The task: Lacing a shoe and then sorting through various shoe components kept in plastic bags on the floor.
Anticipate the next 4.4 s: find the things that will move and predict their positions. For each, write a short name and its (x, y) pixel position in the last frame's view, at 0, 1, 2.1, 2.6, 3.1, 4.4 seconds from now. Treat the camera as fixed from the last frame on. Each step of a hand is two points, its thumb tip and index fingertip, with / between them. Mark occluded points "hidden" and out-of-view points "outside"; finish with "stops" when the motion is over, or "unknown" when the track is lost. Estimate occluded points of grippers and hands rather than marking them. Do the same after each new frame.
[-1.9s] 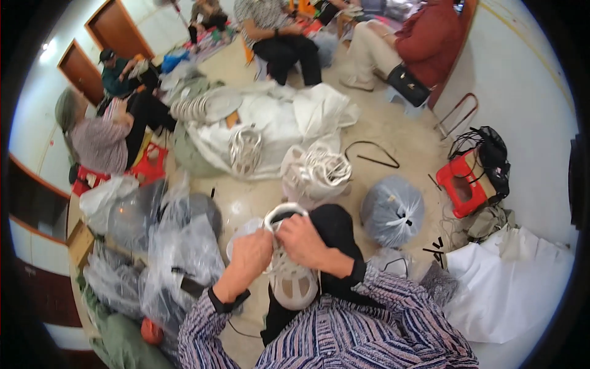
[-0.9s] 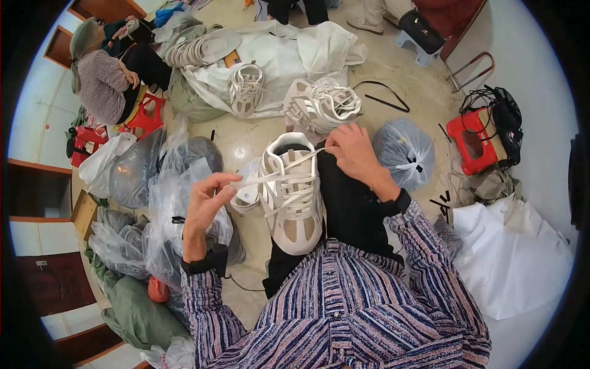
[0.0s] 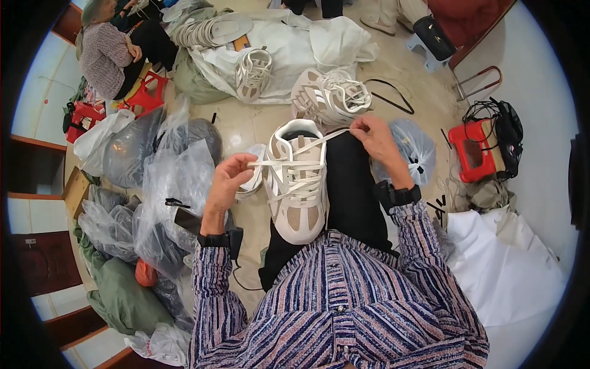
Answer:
flat white shoelace: (297, 166) (260, 192) (239, 249) (305, 177) stops
left hand: (251, 169)/(252, 160) (221, 197)/(218, 201) (134, 197)/(134, 192) (312, 218)/(315, 199) (304, 184)/(302, 176) (307, 178)/(306, 172)
right hand: (355, 131)/(357, 128) (272, 190)/(276, 193) (287, 270)/(295, 259) (318, 218)/(318, 209) (326, 187)/(324, 182) (316, 184)/(319, 177)

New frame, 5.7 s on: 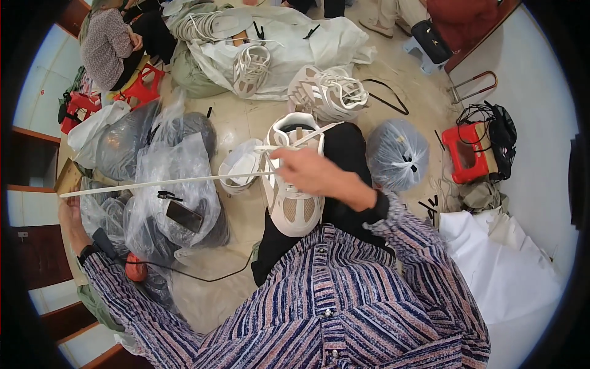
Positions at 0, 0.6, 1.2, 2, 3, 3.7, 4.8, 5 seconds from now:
flat white shoelace: (263, 173) (299, 167) (297, 167) (264, 174) (277, 211) (289, 164) (284, 165) (286, 169)
left hand: (63, 196)/(63, 192) (282, 179)/(285, 168) (287, 168)/(283, 164) (181, 181)/(178, 185) (136, 181)/(138, 174) (276, 171)/(274, 168) (280, 173)/(279, 175) (281, 172)/(280, 175)
right hand: (281, 173)/(273, 160) (312, 183)/(310, 176) (312, 173)/(313, 169) (278, 175)/(281, 172) (262, 271)/(258, 266) (297, 186)/(291, 169) (291, 172)/(291, 175) (291, 173)/(294, 173)

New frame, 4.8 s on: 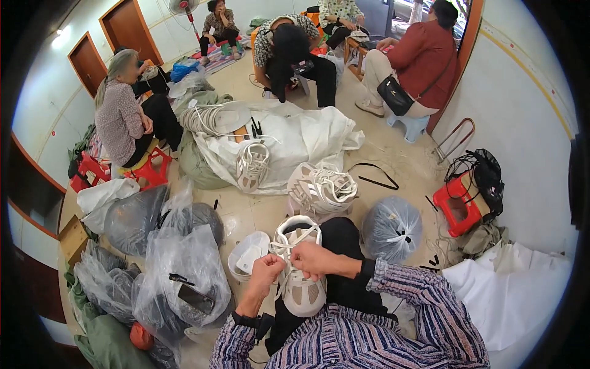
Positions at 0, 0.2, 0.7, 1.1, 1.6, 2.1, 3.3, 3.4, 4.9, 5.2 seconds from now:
flat white shoelace: (288, 256) (290, 260) (304, 252) (307, 252) (309, 256) (319, 253) (299, 251) (300, 251) (306, 255) (306, 259)
left hand: (285, 263)/(284, 265) (286, 263)/(285, 265) (293, 265)/(291, 261) (286, 281)/(286, 283) (285, 270)/(288, 252) (296, 262)/(305, 249) (283, 261)/(281, 254) (287, 261)/(284, 255) (290, 256)/(288, 255) (296, 257)/(292, 256)
right hand: (295, 262)/(295, 265) (294, 263)/(297, 262) (325, 221)/(320, 224) (413, 203)/(411, 199) (473, 190)/(470, 185) (503, 183)/(502, 176) (370, 211)/(368, 215) (366, 215)/(364, 219) (322, 258)/(320, 260) (314, 258)/(315, 257)

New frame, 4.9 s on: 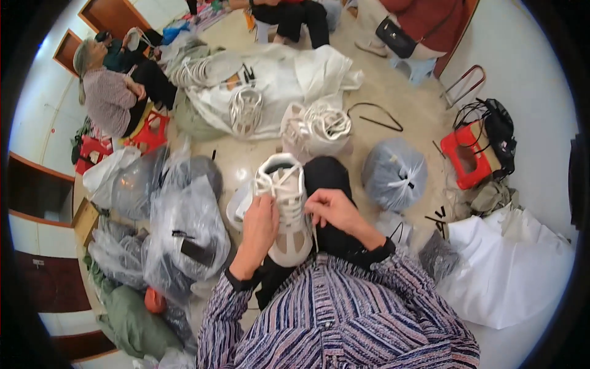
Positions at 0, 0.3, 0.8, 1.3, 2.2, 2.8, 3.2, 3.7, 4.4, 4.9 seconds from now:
flat white shoelace: (290, 203) (291, 207) (285, 199) (299, 205) (285, 208) (331, 205) (292, 210) (293, 208) (292, 209) (285, 206)
left hand: (273, 205)/(271, 203) (280, 206)/(276, 205) (279, 205)/(276, 202) (284, 238)/(281, 238) (265, 240)/(263, 238) (322, 212)/(321, 201) (327, 231)/(329, 221) (288, 200)/(290, 195) (290, 198)/(289, 203) (268, 197)/(266, 196)
right hand: (308, 206)/(306, 209) (299, 207)/(300, 205) (295, 202)/(297, 193) (400, 199)/(406, 189) (325, 210)/(335, 215) (446, 199)/(449, 197) (398, 174)/(397, 166) (308, 202)/(308, 200) (305, 202)/(309, 201) (304, 209)/(307, 205)

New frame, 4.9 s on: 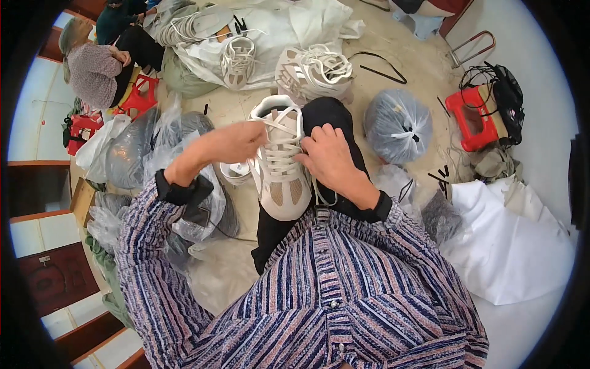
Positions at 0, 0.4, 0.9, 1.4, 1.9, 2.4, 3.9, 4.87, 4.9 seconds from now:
flat white shoelace: (282, 149) (275, 141) (251, 140) (271, 162) (274, 148) (273, 160) (280, 140) (297, 126) (299, 127)
left hand: (263, 140)/(261, 138) (123, 139)/(119, 131) (72, 153)/(73, 146) (230, 141)/(236, 132) (255, 143)/(254, 142) (257, 146)/(254, 148) (250, 164)/(254, 154) (256, 138)/(269, 128) (256, 139)/(268, 128)
right hand: (304, 152)/(308, 149) (324, 184)/(327, 176) (265, 147)/(267, 141) (249, 208)/(245, 203) (273, 186)/(263, 176) (275, 142)/(273, 141) (372, 74)/(363, 67) (465, 68)/(461, 67) (466, 71)/(462, 70)

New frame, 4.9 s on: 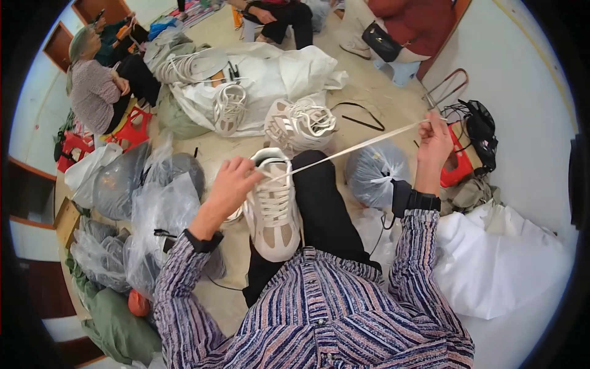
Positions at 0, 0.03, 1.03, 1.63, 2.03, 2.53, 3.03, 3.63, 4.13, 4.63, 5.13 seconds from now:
flat white shoelace: (288, 175) (289, 176) (278, 198) (271, 198) (279, 196) (275, 193) (275, 191) (276, 193) (271, 194) (281, 188) (281, 199)
left hand: (250, 184)/(262, 175) (250, 185)/(261, 176) (269, 179)/(270, 172) (231, 204)/(232, 199) (281, 178)/(281, 174) (270, 161)/(271, 157) (264, 164)/(264, 171) (234, 176)/(234, 176) (274, 156)/(262, 159) (274, 166)/(276, 170) (278, 184)/(275, 184)
right hand: (435, 115)/(431, 114) (436, 117)/(433, 117) (303, 178)/(301, 177) (299, 186)/(295, 181) (300, 184)/(295, 174) (295, 179)/(298, 174) (305, 183)/(310, 178) (309, 199)/(309, 193) (282, 193)/(287, 189) (281, 162)/(280, 159) (284, 183)/(281, 172)

